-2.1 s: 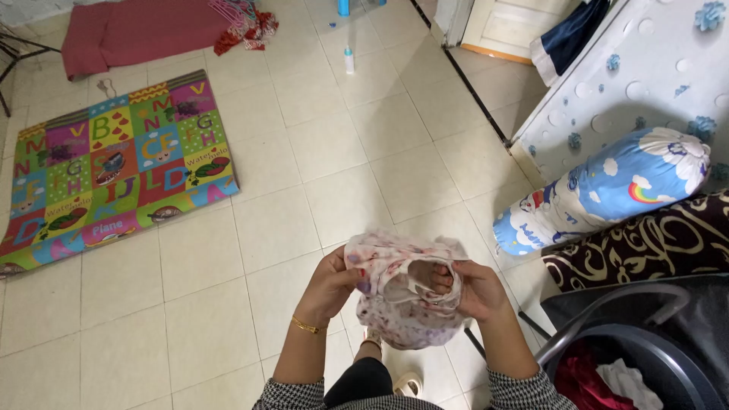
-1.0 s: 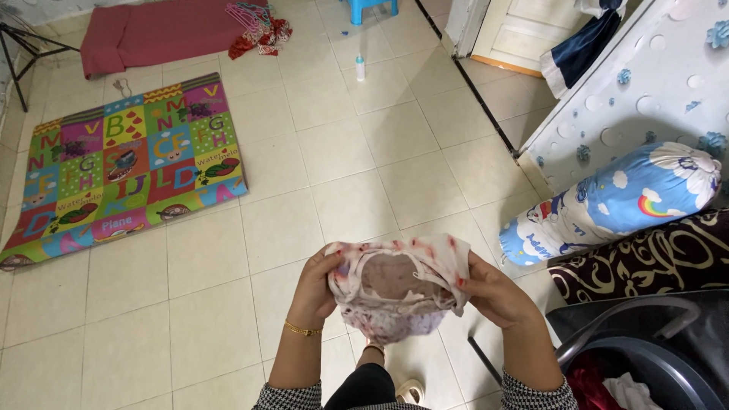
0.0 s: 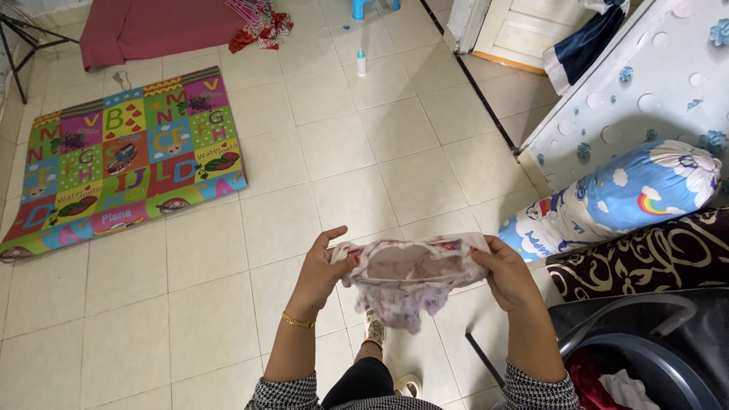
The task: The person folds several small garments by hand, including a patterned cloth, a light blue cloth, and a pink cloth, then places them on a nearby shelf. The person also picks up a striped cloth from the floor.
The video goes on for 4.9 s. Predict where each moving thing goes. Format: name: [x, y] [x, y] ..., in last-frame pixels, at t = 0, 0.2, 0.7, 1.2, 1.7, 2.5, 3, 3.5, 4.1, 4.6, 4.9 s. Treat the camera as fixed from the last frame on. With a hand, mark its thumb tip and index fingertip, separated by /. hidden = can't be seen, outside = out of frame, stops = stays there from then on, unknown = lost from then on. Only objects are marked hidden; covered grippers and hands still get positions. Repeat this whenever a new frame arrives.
white floral patterned garment: [408, 276] [406, 279] [405, 271] [406, 279] [403, 279] [404, 282] [406, 279] [402, 283] [401, 287] [409, 287] [411, 301]
left hand: [356, 260]/[347, 231] [361, 269]/[353, 232] [367, 282]/[357, 239] [358, 268]/[354, 244] [353, 266]/[347, 246] [350, 264]/[342, 248] [351, 281]/[349, 255] [348, 269]/[348, 256] [347, 268]/[347, 265] [351, 273]/[358, 265] [357, 285]/[374, 286]
right hand: [473, 253]/[471, 242] [469, 263]/[464, 231] [468, 261]/[469, 238] [469, 257]/[472, 246] [468, 254]/[467, 241] [467, 256]/[468, 241] [469, 267]/[462, 235] [454, 268]/[458, 249] [458, 271]/[464, 263] [467, 272]/[450, 251] [459, 284]/[433, 270]

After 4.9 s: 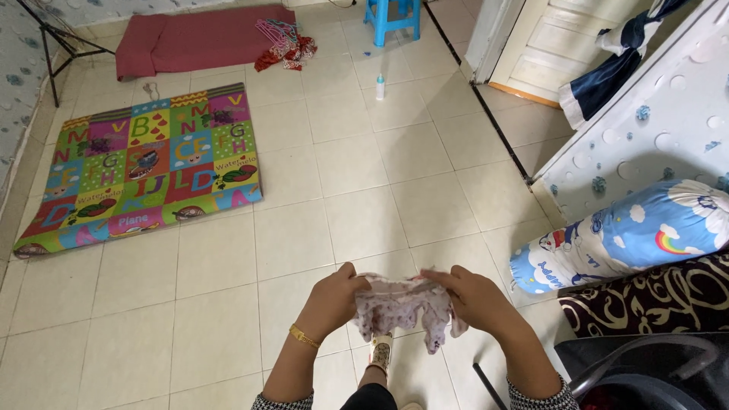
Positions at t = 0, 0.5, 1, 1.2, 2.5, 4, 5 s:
white floral patterned garment: [404, 306] [401, 308] [402, 296] [400, 297] [395, 288] [391, 317] [394, 299]
left hand: [351, 291]/[368, 291] [344, 299]/[353, 291] [351, 298]/[353, 286] [351, 296]/[353, 286] [343, 286]/[353, 274] [388, 287]/[389, 277] [399, 257]/[403, 250]
right hand: [451, 289]/[426, 275] [455, 299]/[438, 285] [454, 292]/[450, 281] [453, 290]/[450, 278] [452, 282]/[444, 270] [404, 280]/[395, 276] [411, 260]/[415, 251]

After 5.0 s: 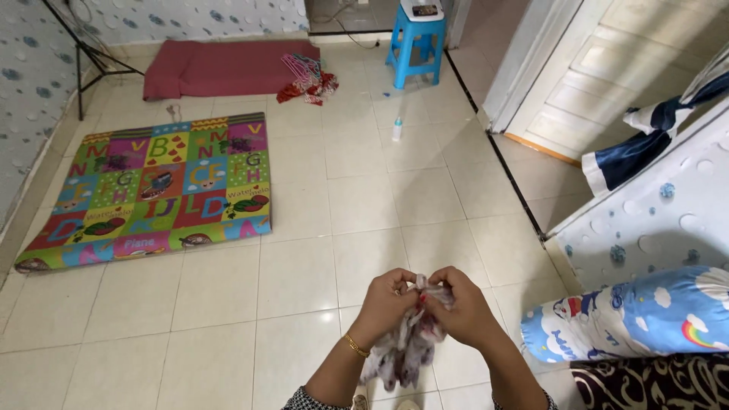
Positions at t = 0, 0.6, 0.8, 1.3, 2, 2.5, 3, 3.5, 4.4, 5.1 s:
white floral patterned garment: [408, 337] [409, 324] [407, 320] [394, 329] [391, 311] [391, 316] [392, 310] [388, 325] [384, 326] [398, 303]
left hand: [415, 293]/[420, 286] [414, 288]/[417, 289] [415, 297]/[413, 296] [404, 294]/[400, 294] [398, 295]/[388, 292] [392, 294]/[379, 281] [390, 295]/[379, 281] [393, 298]/[384, 285] [398, 298]/[387, 287] [360, 305]/[352, 270]
right hand: [428, 297]/[432, 288] [432, 287]/[425, 272] [429, 293]/[419, 277] [430, 291]/[425, 288] [422, 284]/[428, 265] [425, 284]/[421, 257] [416, 290]/[408, 273] [405, 294]/[407, 283] [403, 293]/[410, 290] [453, 270]/[450, 265]

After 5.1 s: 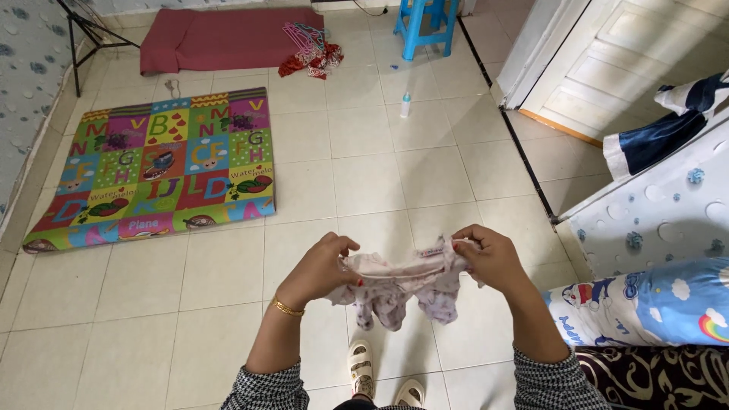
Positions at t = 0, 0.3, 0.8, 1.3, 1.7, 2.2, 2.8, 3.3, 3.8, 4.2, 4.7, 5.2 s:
white floral patterned garment: [401, 285] [398, 293] [411, 241] [420, 270] [419, 269] [407, 328] [428, 363] [411, 345] [402, 353] [411, 350] [409, 353] [407, 355]
left hand: [362, 287]/[354, 252] [356, 262]/[352, 256] [355, 215]/[347, 213] [414, 235]/[409, 232] [424, 271]/[413, 227] [418, 304]/[418, 290] [429, 354]/[442, 336] [432, 361]/[441, 339] [432, 365]/[440, 338] [444, 366]/[442, 344] [442, 367]/[441, 345] [444, 380]/[440, 355]
right hand: [455, 252]/[453, 247] [466, 247]/[462, 250] [466, 231]/[469, 223] [405, 241]/[420, 223] [427, 271]/[419, 246] [436, 316]/[475, 286] [446, 360]/[457, 352] [396, 355]/[411, 327] [401, 369]/[415, 366] [399, 376]/[407, 357] [399, 377]/[414, 357] [392, 386]/[380, 384]

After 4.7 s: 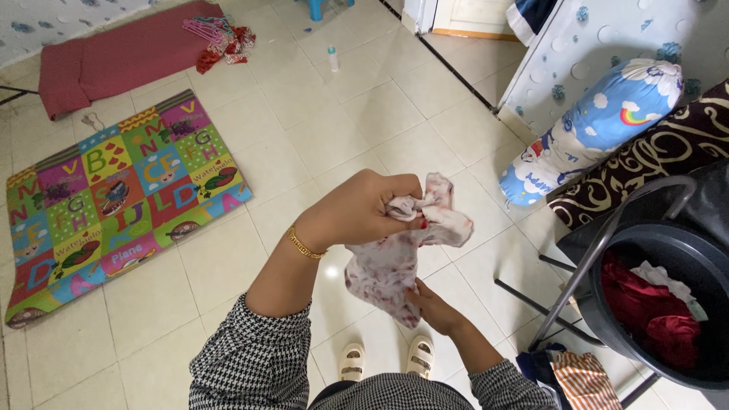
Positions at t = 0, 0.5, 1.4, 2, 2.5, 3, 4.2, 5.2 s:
white floral patterned garment: [399, 251] [399, 257] [370, 247] [369, 247] [373, 286] [380, 294] [388, 264] [335, 272]
left hand: [421, 223]/[416, 207] [424, 230]/[417, 214] [350, 217]/[350, 205] [345, 220]/[341, 204] [384, 272]/[397, 251] [396, 279]/[396, 260] [382, 250]/[373, 236] [351, 248]/[353, 240]
right hand: [399, 285]/[409, 271] [397, 303]/[386, 306] [416, 280]/[418, 282] [424, 288]/[422, 280] [368, 297]/[376, 282] [374, 292]/[374, 272] [413, 262]/[419, 222] [357, 257]/[360, 254]

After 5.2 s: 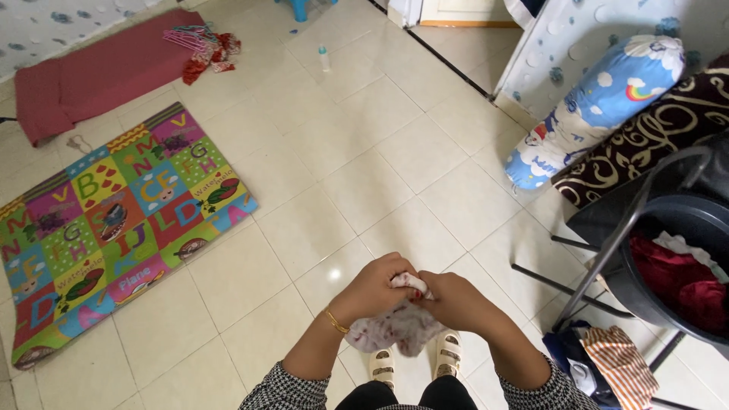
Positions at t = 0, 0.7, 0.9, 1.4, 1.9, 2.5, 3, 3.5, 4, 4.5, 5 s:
white floral patterned garment: [399, 320] [427, 299] [427, 294] [426, 315] [575, 312] [560, 326] [582, 337] [566, 348] [552, 339] [535, 337] [604, 352]
left hand: [414, 294]/[416, 286] [373, 309]/[377, 309] [365, 291]/[374, 298] [354, 277]/[367, 278] [421, 283]/[427, 290] [508, 333]/[526, 304] [546, 339]/[558, 343] [557, 352]/[564, 349] [551, 316]/[539, 324] [530, 333]/[513, 331] [606, 339]/[599, 341]
right hand: [417, 300]/[418, 295] [442, 270]/[438, 276] [443, 263]/[448, 273] [461, 289]/[461, 298] [603, 285]/[598, 287] [535, 344]/[533, 330] [554, 382]/[570, 347] [561, 367]/[567, 350] [561, 356]/[558, 370] [564, 342]/[578, 370] [637, 354]/[635, 371]

